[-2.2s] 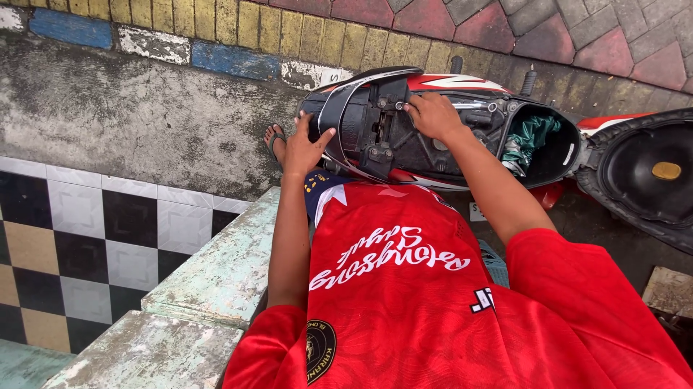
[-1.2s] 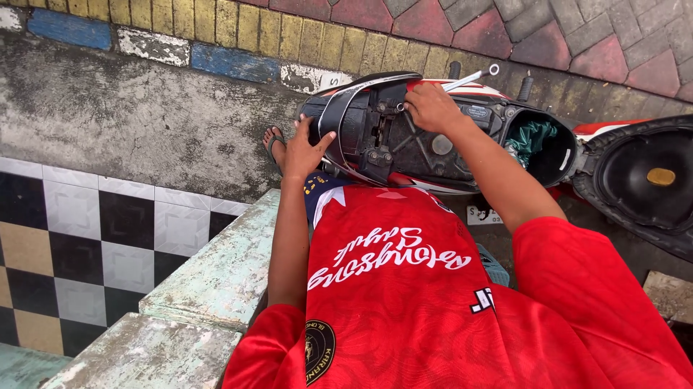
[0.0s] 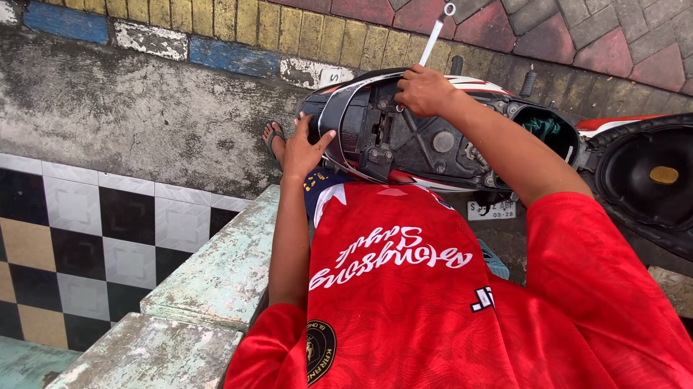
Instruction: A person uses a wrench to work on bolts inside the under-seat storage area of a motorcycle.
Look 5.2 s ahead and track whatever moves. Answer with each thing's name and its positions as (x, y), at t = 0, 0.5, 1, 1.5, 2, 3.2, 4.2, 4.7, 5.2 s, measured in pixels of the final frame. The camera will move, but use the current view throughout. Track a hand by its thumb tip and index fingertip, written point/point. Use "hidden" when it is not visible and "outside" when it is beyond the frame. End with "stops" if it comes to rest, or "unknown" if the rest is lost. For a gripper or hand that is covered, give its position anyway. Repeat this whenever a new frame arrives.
silver ring wrench: (426, 56) (398, 149) (451, 83) (442, 71) (417, 131) (410, 152) (417, 146) (453, 101) (439, 69)
right hand: (402, 100)/(404, 101) (395, 108)/(394, 121) (403, 105)/(410, 101) (399, 109)/(407, 104) (401, 106)/(405, 117) (398, 105)/(395, 120) (399, 105)/(395, 119) (405, 109)/(414, 111) (398, 109)/(408, 107)

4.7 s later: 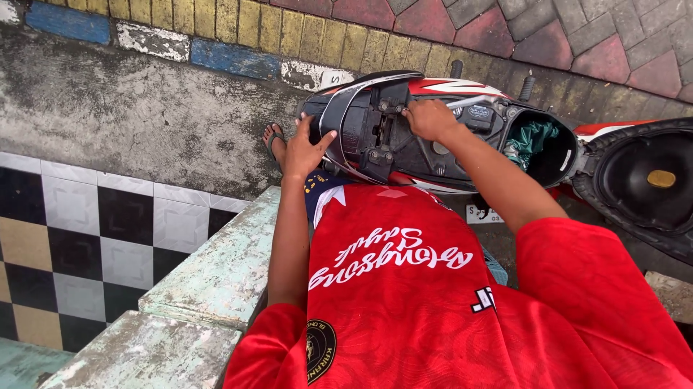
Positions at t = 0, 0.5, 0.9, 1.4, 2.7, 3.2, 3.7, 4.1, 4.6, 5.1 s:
silver ring wrench: (453, 105) (439, 73) (428, 64) (422, 146) (450, 103) (451, 122) (440, 73) (424, 62) (425, 144) (450, 103)
right hand: (404, 111)/(414, 114) (398, 112)/(408, 110) (398, 111)/(406, 107) (397, 109)/(396, 124) (395, 111)/(410, 112) (405, 110)/(412, 119) (399, 111)/(410, 109) (399, 107)/(406, 106) (399, 108)/(399, 124) (401, 114)/(410, 113)

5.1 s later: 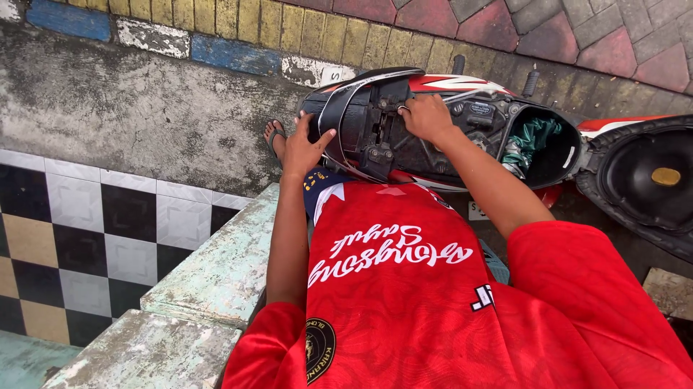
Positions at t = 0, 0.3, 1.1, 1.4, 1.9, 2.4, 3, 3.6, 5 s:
silver ring wrench: (450, 99) (443, 72) (417, 148) (455, 99) (428, 55) (448, 91) (452, 107) (435, 58) (441, 69)
right hand: (401, 111)/(410, 109) (399, 108)/(410, 104) (403, 103)/(399, 120) (404, 104)/(415, 108) (398, 109)/(407, 99) (393, 106)/(407, 120) (401, 111)/(410, 110) (398, 109)/(411, 97) (397, 108)/(410, 101)

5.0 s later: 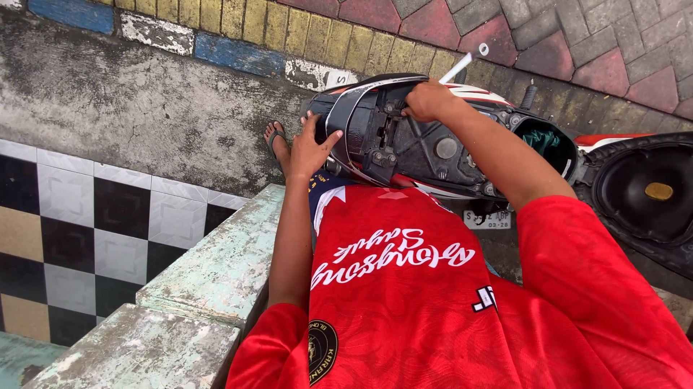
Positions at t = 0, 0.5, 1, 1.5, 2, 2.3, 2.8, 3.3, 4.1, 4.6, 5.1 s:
silver ring wrench: (447, 78) (399, 155) (458, 106) (438, 66) (412, 155) (413, 156) (463, 100) (449, 75) (424, 158) (458, 115) (443, 73)
right hand: (403, 114)/(415, 108) (406, 109)/(398, 122) (409, 111)/(422, 108) (402, 115)/(409, 101) (402, 110)/(398, 124) (407, 117)/(406, 126) (414, 115)/(420, 107) (413, 114)/(417, 106) (402, 116)/(409, 126) (409, 115)/(417, 107) (407, 115)/(411, 104)

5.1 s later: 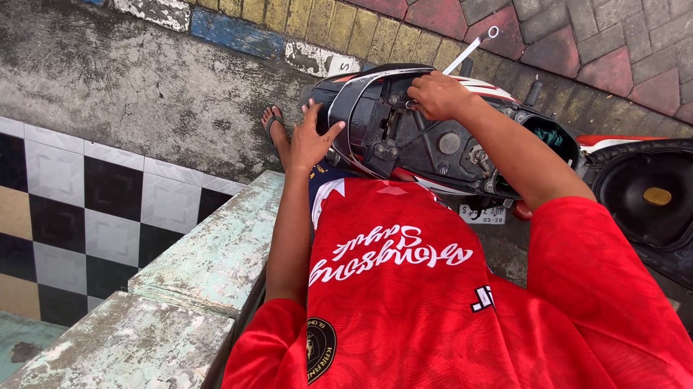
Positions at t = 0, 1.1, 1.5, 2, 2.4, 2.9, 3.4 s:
silver ring wrench: (452, 67) (459, 73) (453, 128) (438, 146) (453, 153) (450, 102) (446, 89)
right hand: (412, 108)/(416, 97) (413, 110)/(426, 100) (406, 109)/(421, 112) (411, 105)/(418, 115) (417, 127)/(427, 127) (399, 106)/(405, 97) (397, 105)/(398, 95)

